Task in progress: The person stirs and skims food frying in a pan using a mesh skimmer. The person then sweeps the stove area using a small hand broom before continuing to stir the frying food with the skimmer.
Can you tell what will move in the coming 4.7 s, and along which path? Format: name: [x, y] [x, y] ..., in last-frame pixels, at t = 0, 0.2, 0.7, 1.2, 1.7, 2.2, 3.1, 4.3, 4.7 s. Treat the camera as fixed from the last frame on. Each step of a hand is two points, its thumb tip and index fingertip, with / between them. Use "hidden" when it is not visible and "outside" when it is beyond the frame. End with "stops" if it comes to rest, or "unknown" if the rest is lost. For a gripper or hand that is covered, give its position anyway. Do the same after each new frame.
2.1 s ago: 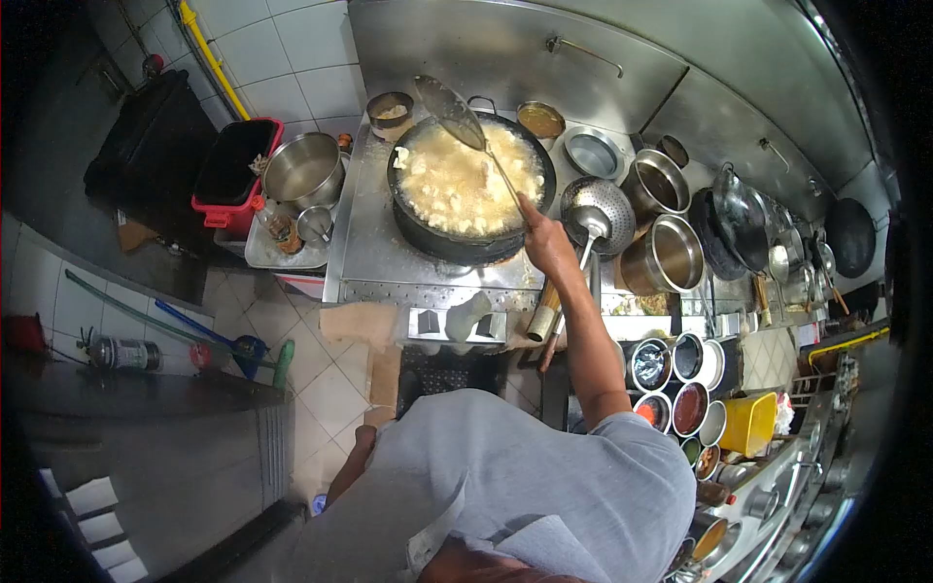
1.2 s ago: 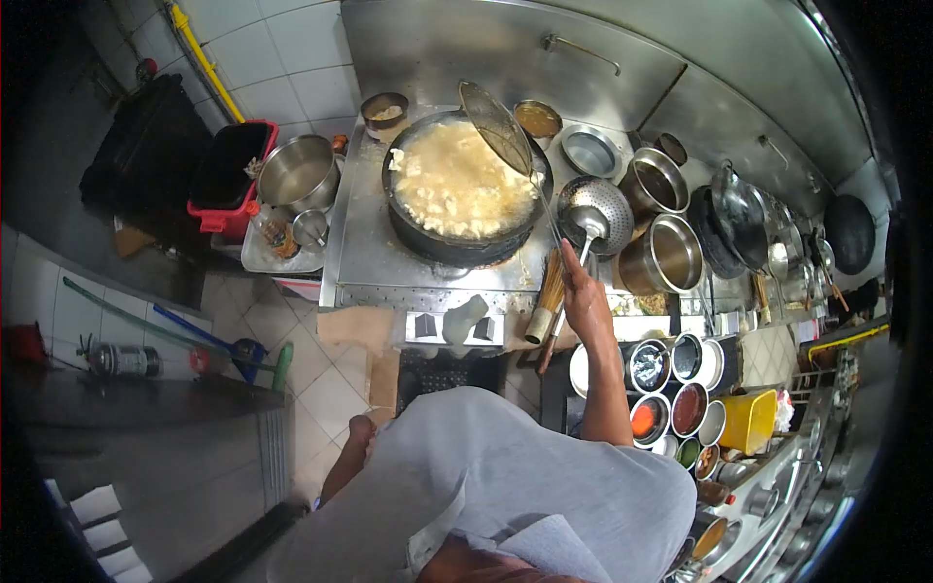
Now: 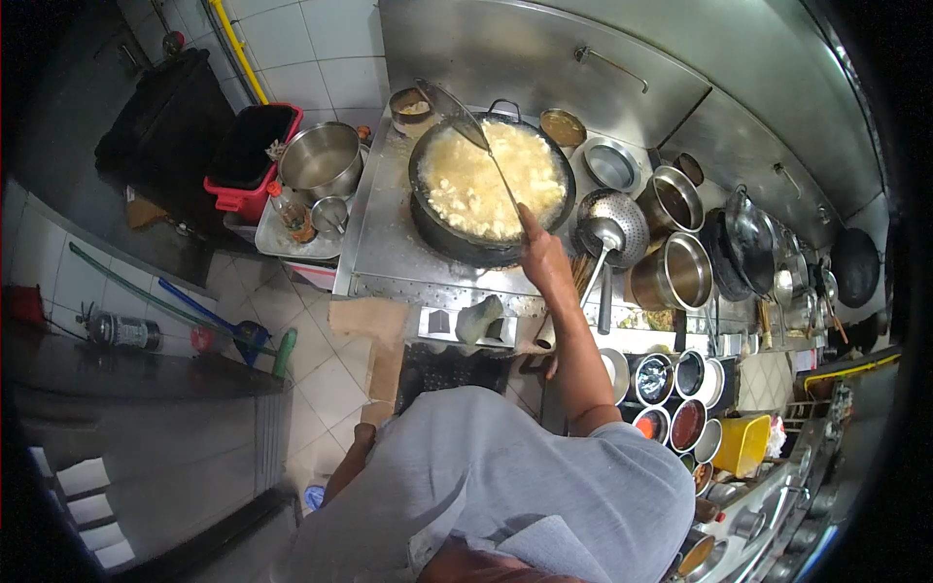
wire mesh skimmer: [456, 117] [469, 124] [472, 150] [463, 163] [537, 121] [536, 147] [532, 127] hidden [464, 168]
left hand: [374, 433]/[373, 435] [375, 426]/[372, 428] [375, 423]/[373, 426] [376, 415]/[373, 420] [373, 425]/[372, 430] [373, 419]/[371, 424] [377, 419]/[371, 421] [373, 413]/[364, 413] [373, 420]/[367, 420]
right hand: [530, 241]/[523, 210] [552, 231]/[542, 205] [606, 278]/[599, 250] [563, 286]/[556, 260] [610, 222]/[604, 201] [624, 250]/[620, 229] [588, 251]/[592, 231] [579, 299]/[581, 274] [552, 311]/[551, 286]

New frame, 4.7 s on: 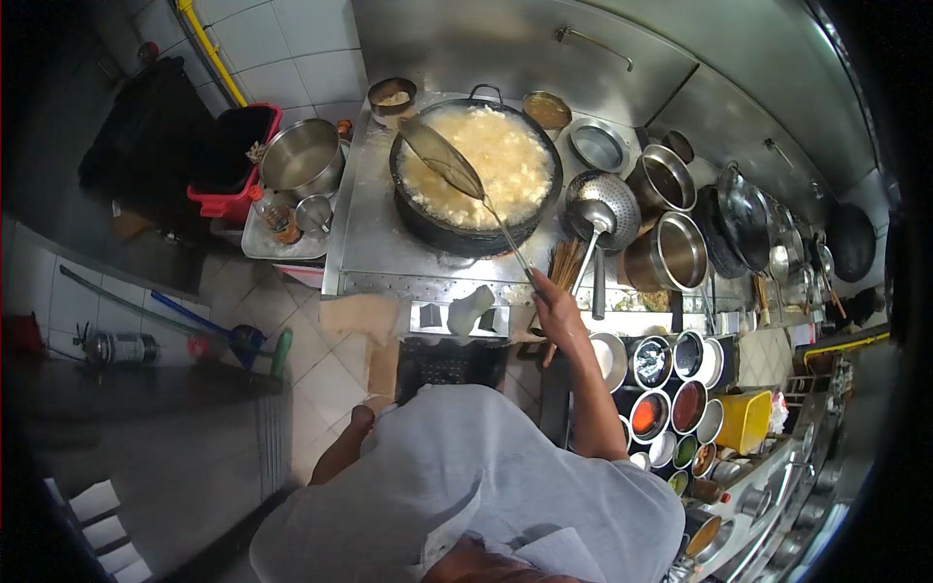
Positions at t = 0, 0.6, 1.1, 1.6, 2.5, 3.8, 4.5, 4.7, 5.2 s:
wire mesh skimmer: [443, 159] [462, 163] [492, 110] [486, 123] [482, 118] [674, 177] stops
long-handled steel ladle: [596, 219] [596, 219] [596, 219] [596, 219] [596, 219] [596, 219] [560, 221] [501, 196] [695, 81]
left hand: [372, 418]/[367, 418] [372, 414]/[368, 417] [371, 399]/[372, 407] [372, 415]/[368, 418] [372, 410]/[371, 416] [374, 415]/[369, 416] [345, 382]/[343, 379] [342, 334]/[330, 322] [358, 313]/[336, 297]
right hand: [543, 301]/[540, 276] [562, 314]/[561, 291] [576, 252]/[572, 227] [591, 204]/[572, 183] [575, 217]/[565, 190] [596, 336]/[585, 337] [543, 333]/[543, 338] [544, 320]/[545, 319] [655, 185]/[661, 176]

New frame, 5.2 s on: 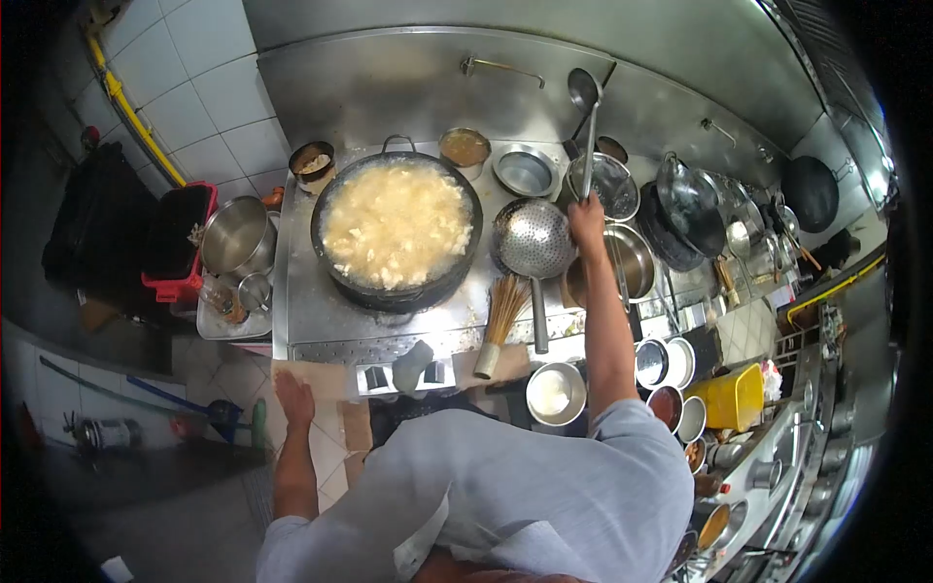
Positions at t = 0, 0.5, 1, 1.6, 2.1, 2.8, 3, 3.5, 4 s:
long-handled steel ladle: [585, 92] [605, 97] [561, 154] [520, 142] [523, 158] [520, 130] [525, 156] [511, 136] [522, 149]
left hand: [308, 384]/[286, 371] [313, 438]/[296, 443] [335, 459]/[323, 463] [363, 482]/[356, 482] [352, 470]/[349, 471] [361, 477]/[357, 481] stops
right hand: [576, 206]/[583, 195] [579, 235]/[586, 216] [551, 220]/[549, 220] [546, 209]/[550, 212] [541, 208]/[540, 211] [544, 194]/[541, 196] [542, 211]/[540, 215] [543, 171]/[549, 174] [541, 203]/[540, 206]

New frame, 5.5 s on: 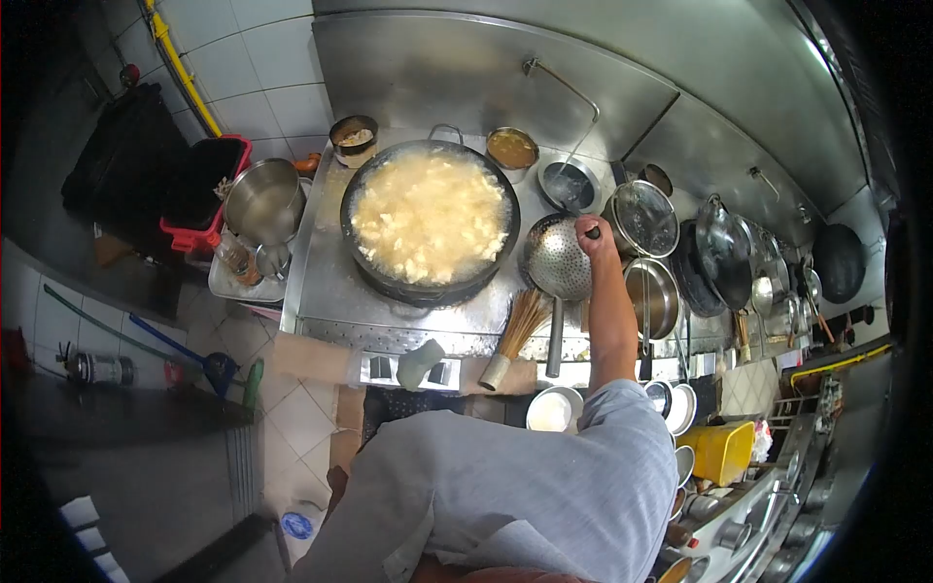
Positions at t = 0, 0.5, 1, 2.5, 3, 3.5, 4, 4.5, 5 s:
long-handled steel ladle: [570, 187] [562, 129] [570, 188] [556, 263] [553, 273] stops
left hand: [340, 467]/[341, 469] [337, 465]/[337, 466] [343, 468]/[342, 470] [307, 451]/[307, 452] [305, 444]/[307, 447] [362, 418]/[358, 410] [384, 411]/[390, 410] [310, 463]/[308, 469] [320, 444]/[320, 450]
right hand: [584, 215]/[590, 219] [583, 194]/[581, 194] [579, 227]/[579, 228] [501, 398]/[528, 378] [441, 408]/[447, 409] [425, 401]/[430, 401] [417, 416]/[423, 419] [451, 481]/[455, 480] [435, 455]/[437, 457]

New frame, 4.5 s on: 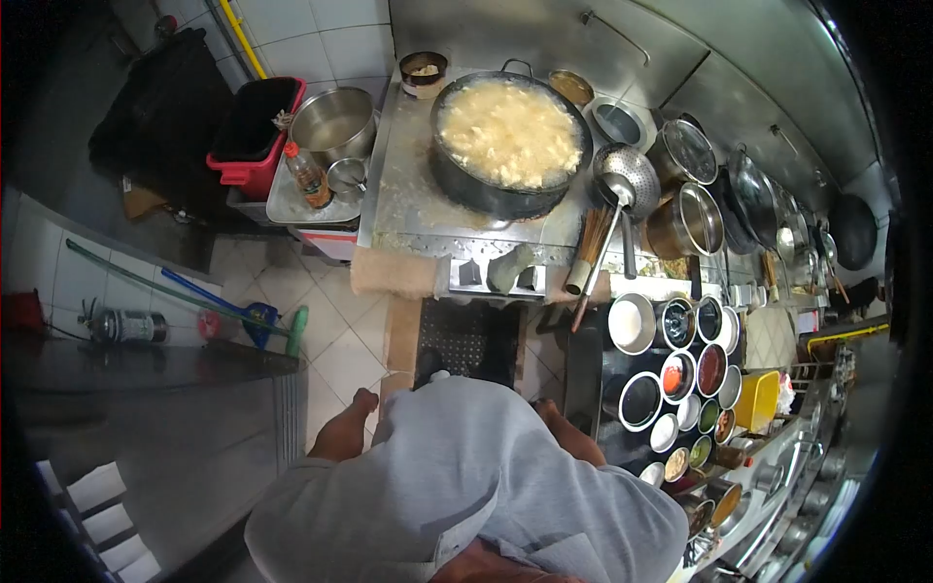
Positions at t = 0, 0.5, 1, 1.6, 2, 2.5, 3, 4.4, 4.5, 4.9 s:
left hand: [377, 397]/[374, 404] [388, 375]/[388, 382] [390, 388]/[388, 389] [395, 381]/[393, 379] stops
right hand: [526, 404]/[529, 404] [515, 372]/[515, 376] [520, 382]/[522, 384] [515, 378]/[517, 377] stops

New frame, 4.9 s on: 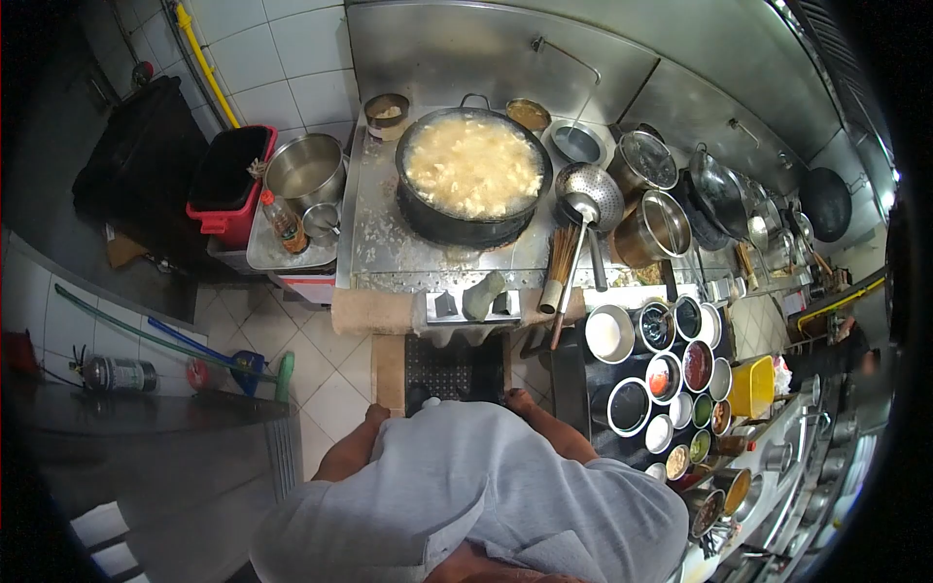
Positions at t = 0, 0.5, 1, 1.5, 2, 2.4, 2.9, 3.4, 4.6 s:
wire mesh skimmer: [649, 160] [649, 160] [649, 160] [649, 160] [649, 160] [649, 160] [606, 136] [434, 162] [474, 100]
right hand: [502, 395]/[505, 396] [500, 403]/[506, 399] [502, 398]/[505, 400] [503, 399]/[505, 400] [635, 290]/[616, 287] [684, 235]/[670, 229] [619, 269]/[620, 257] [553, 265]/[537, 233] [558, 178]/[548, 160]

